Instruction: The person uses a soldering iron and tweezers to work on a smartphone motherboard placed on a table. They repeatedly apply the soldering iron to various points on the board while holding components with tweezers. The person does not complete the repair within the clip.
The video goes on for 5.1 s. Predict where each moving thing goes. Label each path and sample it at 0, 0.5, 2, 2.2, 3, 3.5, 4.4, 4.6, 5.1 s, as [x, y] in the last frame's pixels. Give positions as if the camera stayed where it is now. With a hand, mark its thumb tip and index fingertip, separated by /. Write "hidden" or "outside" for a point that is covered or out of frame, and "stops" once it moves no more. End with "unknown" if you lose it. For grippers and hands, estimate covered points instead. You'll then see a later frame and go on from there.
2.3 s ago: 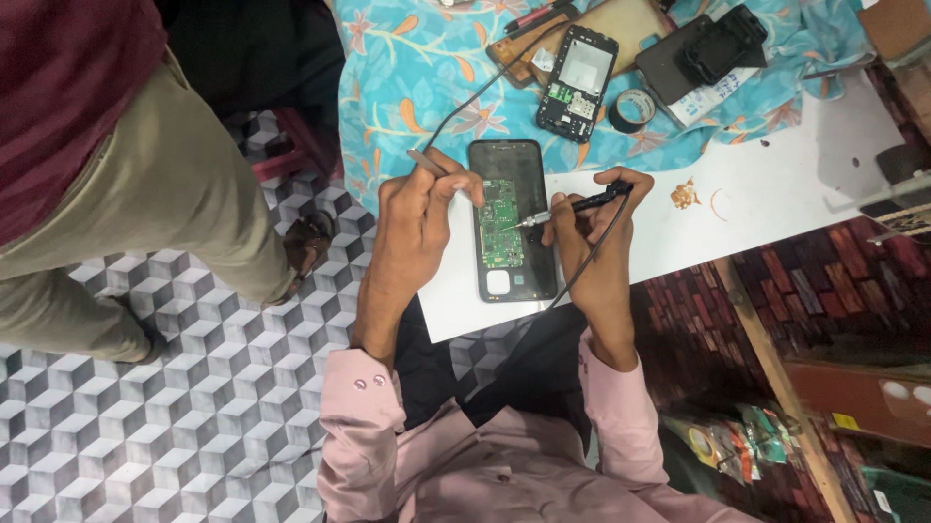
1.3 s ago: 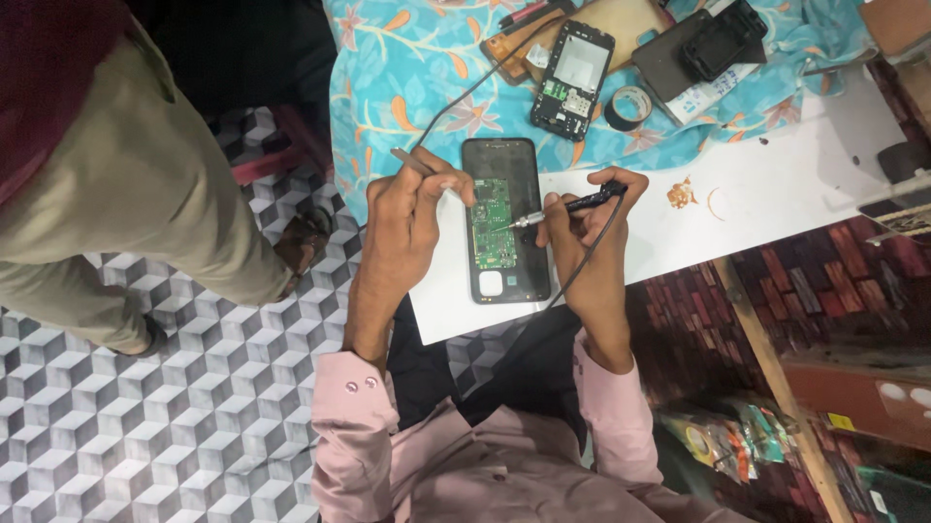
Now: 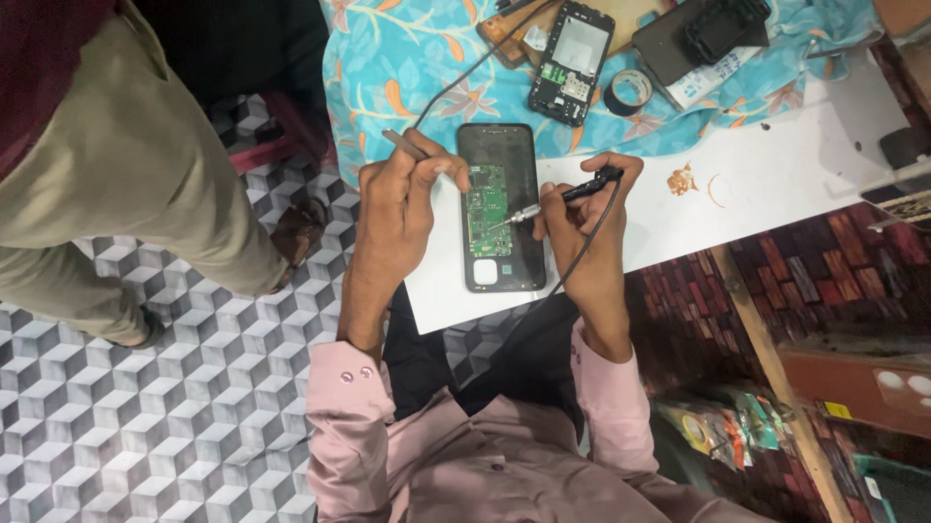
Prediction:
black corded soldering iron: [554, 200] [553, 201] [536, 193] [535, 196] [537, 195] [533, 198] [531, 197] [534, 195] [537, 192]
metal tweezers: [422, 157] [418, 156] [417, 156] [416, 156] [414, 156] [409, 154] [414, 161] [417, 160] [405, 208]
green circuit board: [489, 211] [489, 211] [489, 211] [489, 211] [489, 211] [489, 211] [468, 210] [474, 209] [481, 210]
black phone back cover: [500, 208] [500, 208] [500, 208] [500, 208] [500, 208] [500, 208] [481, 205] [486, 205] [494, 207]
left hand: [437, 152]/[444, 167] [434, 150]/[443, 166] [433, 152]/[441, 164] [433, 151]/[441, 165] [429, 150]/[439, 163] [428, 150]/[437, 163] [428, 156]/[441, 168] [429, 153]/[443, 166] [386, 188]/[423, 204]
right hand: [549, 184]/[587, 166] [547, 189]/[582, 168] [522, 184]/[562, 163] [523, 182]/[563, 164] [528, 178]/[568, 163] [521, 186]/[565, 165] [517, 187]/[563, 162] [523, 186]/[561, 166] [527, 179]/[570, 159]

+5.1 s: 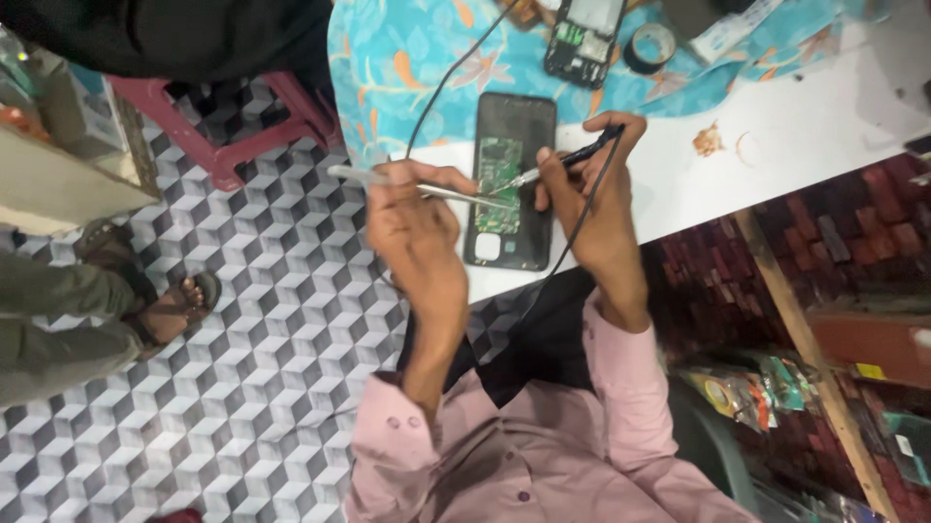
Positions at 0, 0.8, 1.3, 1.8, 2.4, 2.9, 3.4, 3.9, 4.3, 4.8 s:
metal tweezers: [419, 187] [406, 103] [438, 117] [442, 120] [443, 115] [442, 113] [443, 117] [445, 121] [448, 119] [439, 109]
left hand: [398, 167]/[437, 182] [418, 91]/[435, 89] [447, 108]/[461, 110] [458, 117]/[465, 119] [453, 104]/[464, 122] [458, 110]/[461, 131] [459, 115]/[459, 137] [459, 118]/[464, 142] [461, 116]/[476, 128] [448, 99]/[473, 106]
right hand: [545, 151]/[590, 127] [555, 144]/[596, 125] [558, 146]/[599, 125] [555, 145]/[598, 126] [555, 145]/[598, 124] [553, 145]/[597, 126] [544, 145]/[589, 128] [546, 143]/[590, 112] [556, 151]/[615, 102] [554, 149]/[601, 112]

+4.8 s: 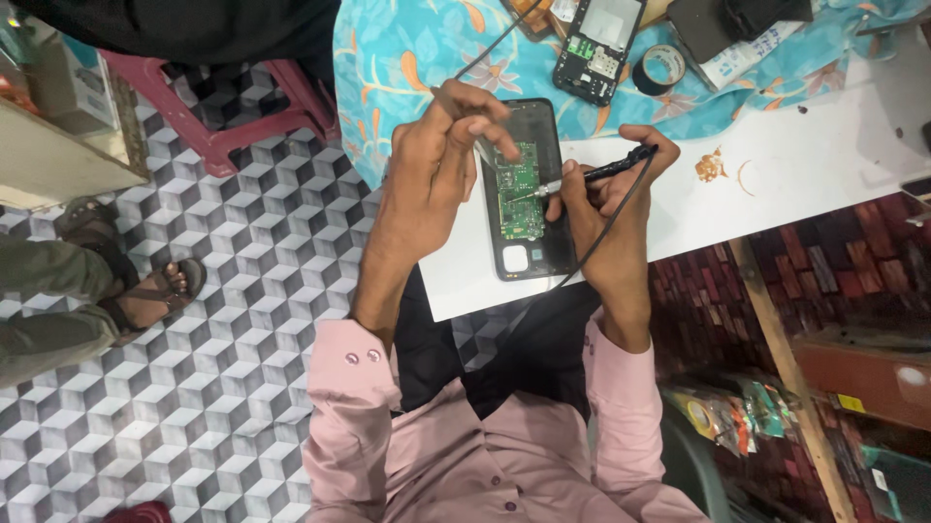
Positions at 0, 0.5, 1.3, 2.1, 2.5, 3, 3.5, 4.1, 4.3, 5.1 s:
black corded soldering iron: [583, 177] [582, 178] [582, 180] [584, 180] [582, 179] [569, 183] [559, 180] [557, 175] [568, 178] [573, 178]
left hand: [475, 110]/[495, 118] [485, 112]/[493, 129] [475, 117]/[480, 134] [468, 118]/[478, 139] [470, 120]/[478, 140] [468, 119]/[475, 140] [466, 120]/[473, 139] [467, 120]/[472, 137] [466, 121]/[473, 141] [463, 122]/[473, 148]
right hand: [570, 166]/[619, 133] [569, 167]/[628, 133] [574, 167]/[622, 142] [572, 164]/[620, 143] [568, 167]/[618, 146] [547, 173]/[601, 147] [569, 162]/[592, 127] [558, 154]/[583, 119] [564, 161]/[593, 147] [572, 158]/[606, 140]

